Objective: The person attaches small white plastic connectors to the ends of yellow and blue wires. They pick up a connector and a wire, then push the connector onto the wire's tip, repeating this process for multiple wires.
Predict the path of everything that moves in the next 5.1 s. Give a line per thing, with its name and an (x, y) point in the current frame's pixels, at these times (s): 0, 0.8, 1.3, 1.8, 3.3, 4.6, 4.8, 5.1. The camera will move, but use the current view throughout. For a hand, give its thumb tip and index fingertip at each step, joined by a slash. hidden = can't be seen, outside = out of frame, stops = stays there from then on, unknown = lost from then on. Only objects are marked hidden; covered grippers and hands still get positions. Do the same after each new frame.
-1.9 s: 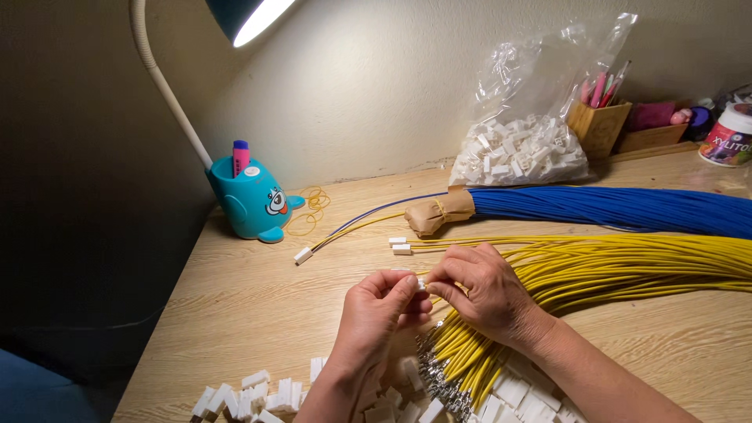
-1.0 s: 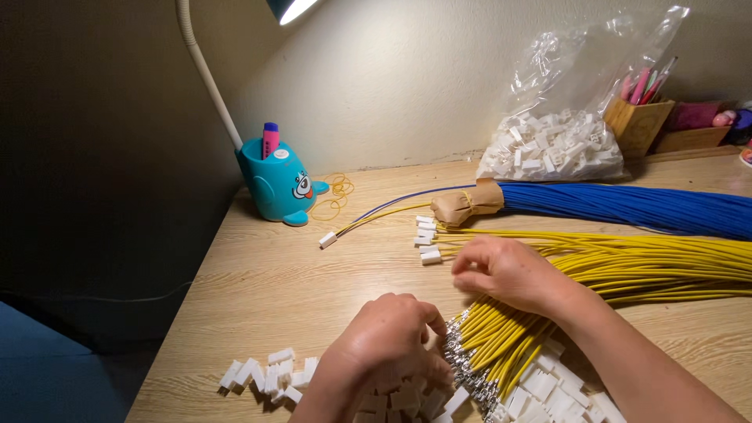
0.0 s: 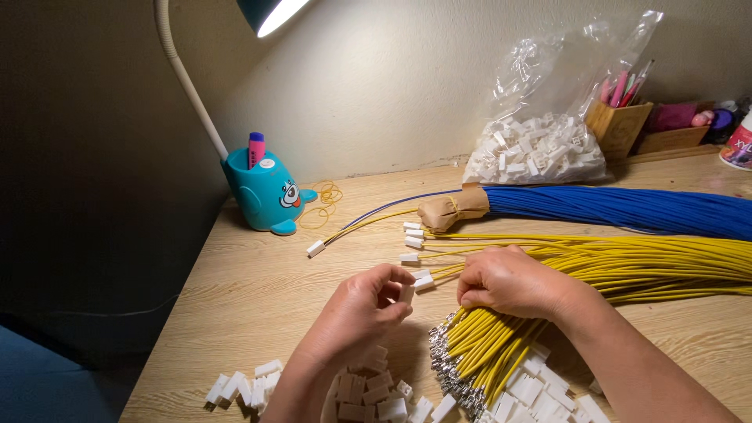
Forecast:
small white plastic connector: (407, 294) (413, 275) (424, 283) (424, 285) (422, 279) stops
yellow wire with metal tip: (459, 313) (452, 268) (448, 275) (448, 278) (439, 275) stops
yellow wire with metal tip: hidden hidden hidden hidden hidden (455, 329) (453, 330) (466, 295)
left hand: (407, 309)/(414, 292) (416, 280)/(418, 261) (423, 288)/(425, 281) (420, 285)/(421, 279) (419, 280)/(418, 271) (375, 366)/(375, 354) (374, 366)/(373, 355) (376, 365)/(382, 353)
right hand: (462, 302)/(463, 305) (458, 266)/(454, 269) (453, 275)/(455, 275) (449, 276)/(453, 278) (436, 279)/(436, 273) (457, 329)/(459, 323) (455, 324)/(462, 321) (451, 280)/(457, 285)

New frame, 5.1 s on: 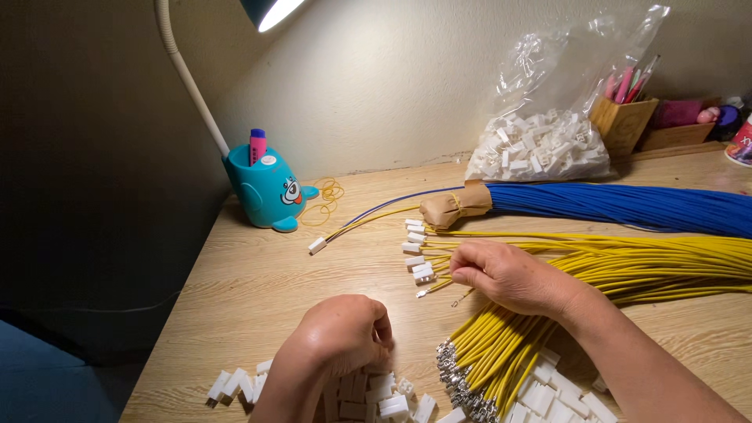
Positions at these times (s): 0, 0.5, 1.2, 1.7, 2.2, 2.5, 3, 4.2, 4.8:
small white plastic connector: hidden hidden (397, 278) (406, 277) (414, 274) (417, 274) (425, 276) stops
yellow wire with metal tip: (469, 293) (446, 298) (444, 266) (443, 268) (443, 270) (441, 270) (441, 274) stops
left hand: (378, 363)/(384, 350) (388, 373)/(388, 357) (396, 270)/(403, 264) (399, 269)/(399, 269) (405, 270)/(405, 270) (409, 271)/(409, 274) (421, 273)/(416, 277) stops
right hand: (453, 278)/(459, 282) (453, 292)/(458, 296) (454, 268)/(454, 268) (453, 269)/(449, 268) (449, 272)/(448, 272) (448, 270)/(449, 273) (444, 272)/(448, 274) stops

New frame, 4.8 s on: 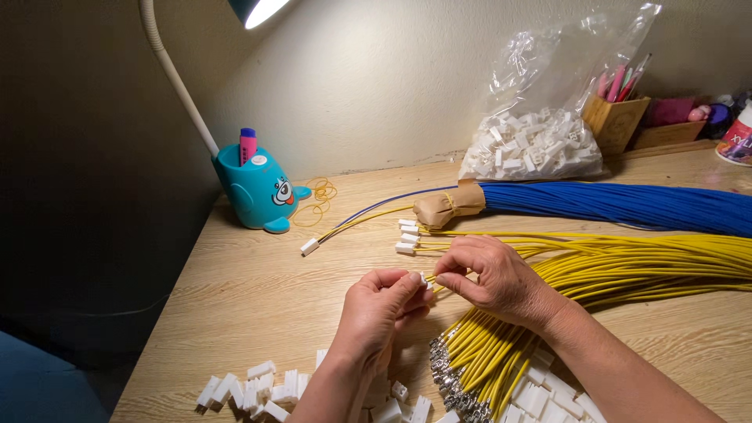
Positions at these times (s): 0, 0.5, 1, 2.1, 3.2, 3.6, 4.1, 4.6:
small white plastic connector: hidden hidden hidden (333, 320) (401, 307) (417, 278) stops
yellow wire with metal tip: (434, 277) (436, 279) (435, 260) (438, 262) (438, 262) hidden hidden hidden
left hand: (417, 274)/(409, 275) (414, 276)/(404, 274) (397, 352)/(395, 326) (339, 328)/(353, 315) (402, 312)/(391, 312) (426, 287)/(419, 269) (418, 279)/(412, 263) (426, 283)/(419, 264)
right hand: (435, 276)/(443, 279) (432, 283)/(430, 268) (445, 275)/(437, 272) (444, 275)/(439, 273) (447, 279)/(446, 278) (448, 321)/(463, 320) (453, 308)/(471, 311) (441, 312)/(462, 310)

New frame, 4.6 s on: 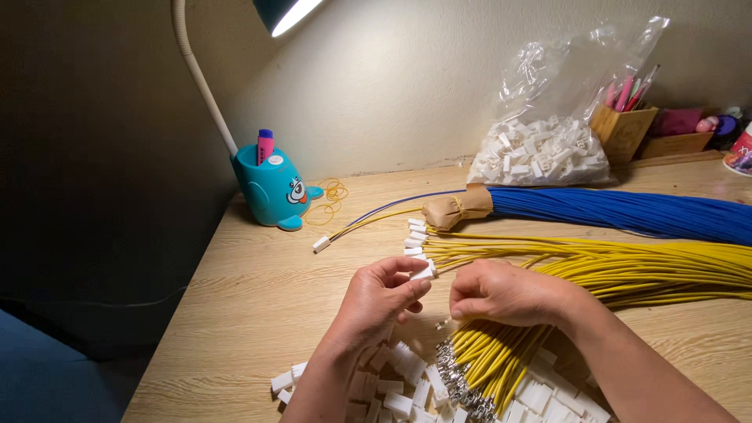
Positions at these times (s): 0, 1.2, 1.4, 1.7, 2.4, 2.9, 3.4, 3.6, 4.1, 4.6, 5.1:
small white plastic connector: (422, 274) (417, 263) (418, 266) (417, 269) (425, 269) (427, 267) (428, 268) (427, 268) (428, 269) (429, 269) (417, 289)
yellow wire with metal tip: (454, 318) (445, 262) (444, 264) (444, 266) (444, 272) (440, 269) (440, 272) (439, 271) (440, 273) (440, 271) (443, 284)
left hand: (433, 283)/(426, 265) (410, 260)/(417, 262) (413, 261)/(420, 265) (411, 263)/(422, 263) (417, 263)/(422, 264) (422, 261)/(424, 264) (421, 263)/(423, 264) (422, 264)/(421, 266) (424, 265)/(425, 268) (423, 265)/(424, 264) (398, 271)/(402, 263)
right hand: (447, 312)/(467, 311) (454, 261)/(454, 262) (451, 264)/(453, 264) (450, 268)/(452, 267) (449, 272)/(451, 272) (445, 273)/(448, 272) (445, 275)/(447, 275) (443, 276)/(446, 276) (442, 275)/(445, 276) (434, 274)/(440, 273) (468, 306)/(469, 307)

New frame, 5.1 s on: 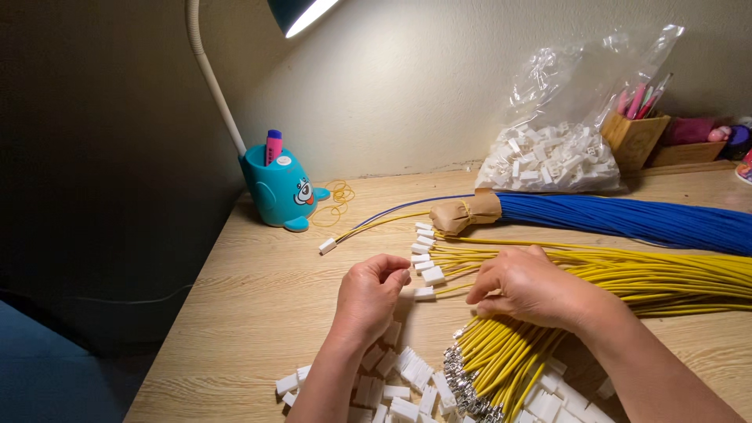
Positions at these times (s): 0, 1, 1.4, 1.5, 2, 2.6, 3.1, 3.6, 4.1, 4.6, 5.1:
small white plastic connector: hidden (398, 330) (410, 285) (418, 284) (425, 282) (427, 286) (432, 285) stops
yellow wire with metal tip: (476, 316) (458, 282) (454, 273) (455, 270) (458, 274) (453, 281) stops
left hand: (405, 274)/(410, 266) (397, 348)/(389, 326) (420, 296)/(418, 283) (423, 294)/(427, 280) (423, 289)/(422, 280) (423, 290)/(429, 281) (429, 285)/(434, 279) stops
right hand: (476, 311)/(476, 312) (463, 282)/(461, 285) (462, 271)/(461, 277) (464, 269)/(462, 274) (463, 276)/(463, 276) (459, 283)/(458, 283) (451, 282)/(457, 284) stops

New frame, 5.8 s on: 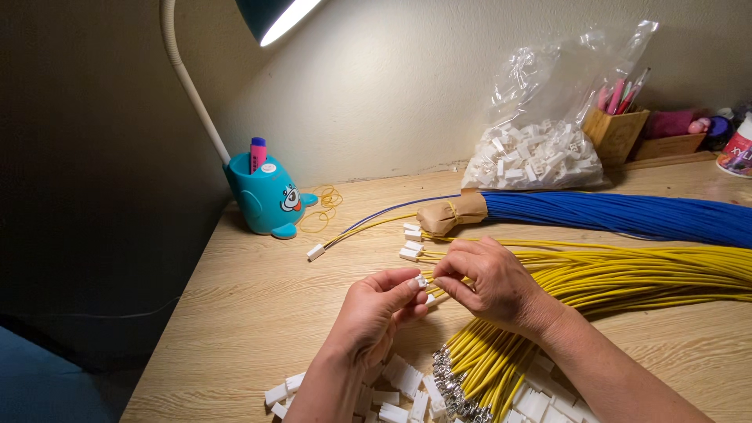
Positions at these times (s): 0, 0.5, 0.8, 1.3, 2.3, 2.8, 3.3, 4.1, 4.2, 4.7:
left hand: (420, 284)/(419, 276) (421, 287)/(420, 276) (421, 286)/(420, 277) (419, 285)/(418, 275) (422, 287)/(421, 277) (425, 287)/(423, 279) (425, 289)/(423, 280) (384, 295)/(384, 276) (388, 321)/(379, 303) (390, 355)/(379, 352)
right hand: (435, 280)/(443, 282) (438, 285)/(446, 286) (435, 283)/(445, 285) (433, 281)/(439, 281) (438, 284)/(444, 288) (431, 287)/(440, 290) (430, 289)/(440, 292) (435, 297)/(446, 299) (436, 294)/(447, 298) (454, 337)/(461, 336)

